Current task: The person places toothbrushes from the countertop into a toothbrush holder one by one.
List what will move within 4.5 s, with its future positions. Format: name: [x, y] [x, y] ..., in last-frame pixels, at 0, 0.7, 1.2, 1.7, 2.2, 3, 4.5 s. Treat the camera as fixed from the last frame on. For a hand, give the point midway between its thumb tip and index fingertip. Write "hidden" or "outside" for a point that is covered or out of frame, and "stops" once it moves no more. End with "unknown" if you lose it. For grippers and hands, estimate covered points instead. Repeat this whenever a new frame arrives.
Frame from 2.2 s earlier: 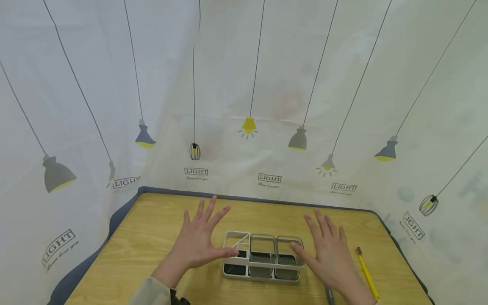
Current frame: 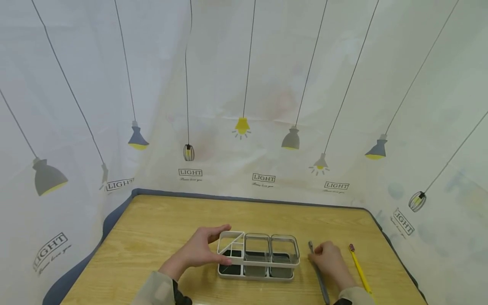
gray toothbrush: [319, 275] [318, 275] [321, 273] [321, 269] [321, 258] [314, 225] [277, 207]
right hand: [309, 249] [309, 252] [314, 250] [315, 247] [316, 233] [313, 207] [278, 192]

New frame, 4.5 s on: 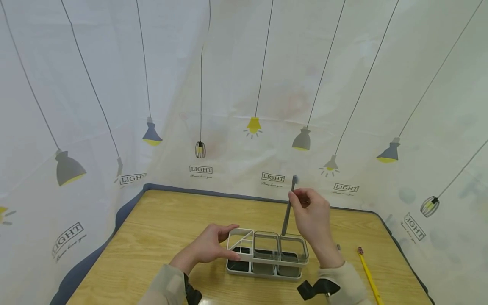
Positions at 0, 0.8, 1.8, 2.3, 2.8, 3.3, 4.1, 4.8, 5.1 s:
gray toothbrush: [289, 206] [262, 212] [246, 236] [244, 240] stops
right hand: [289, 192] [262, 199] [246, 223] [245, 227] [244, 228] [266, 219] [305, 212] [332, 227] [336, 235]

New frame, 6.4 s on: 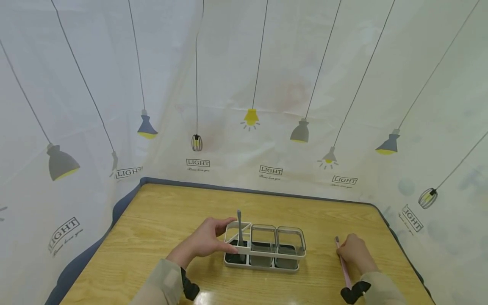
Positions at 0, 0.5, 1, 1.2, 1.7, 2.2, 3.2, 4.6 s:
pink toothbrush: [345, 268] [345, 268] [344, 262] [344, 260] [344, 252] [340, 234] [306, 217] [267, 209]

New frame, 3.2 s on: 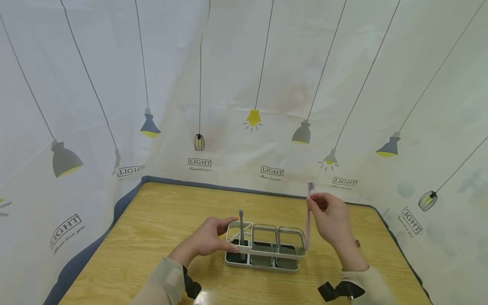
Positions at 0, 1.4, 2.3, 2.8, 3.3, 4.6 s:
pink toothbrush: [308, 217] [269, 209] [254, 213] [250, 229] [249, 238] [250, 235]
right hand: [305, 197] [268, 193] [255, 200] [251, 215] [250, 224] [308, 219]

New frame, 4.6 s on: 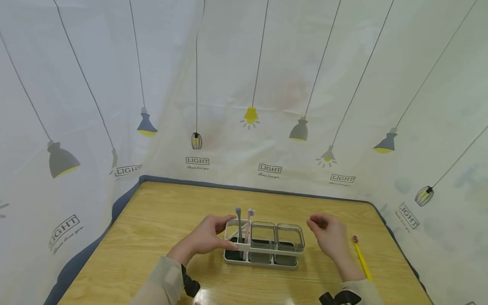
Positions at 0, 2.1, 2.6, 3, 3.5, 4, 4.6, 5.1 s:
yellow toothbrush: [364, 265] hidden [361, 263] [357, 245] [345, 222] [330, 205] [299, 201] [281, 201]

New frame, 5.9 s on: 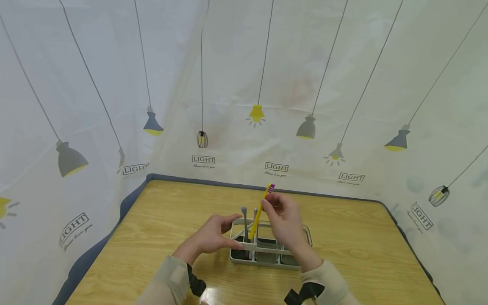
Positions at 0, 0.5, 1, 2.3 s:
yellow toothbrush: [259, 212] [254, 222] [251, 230] [250, 234]
right hand: [262, 199] [255, 210] [252, 216] [253, 225]

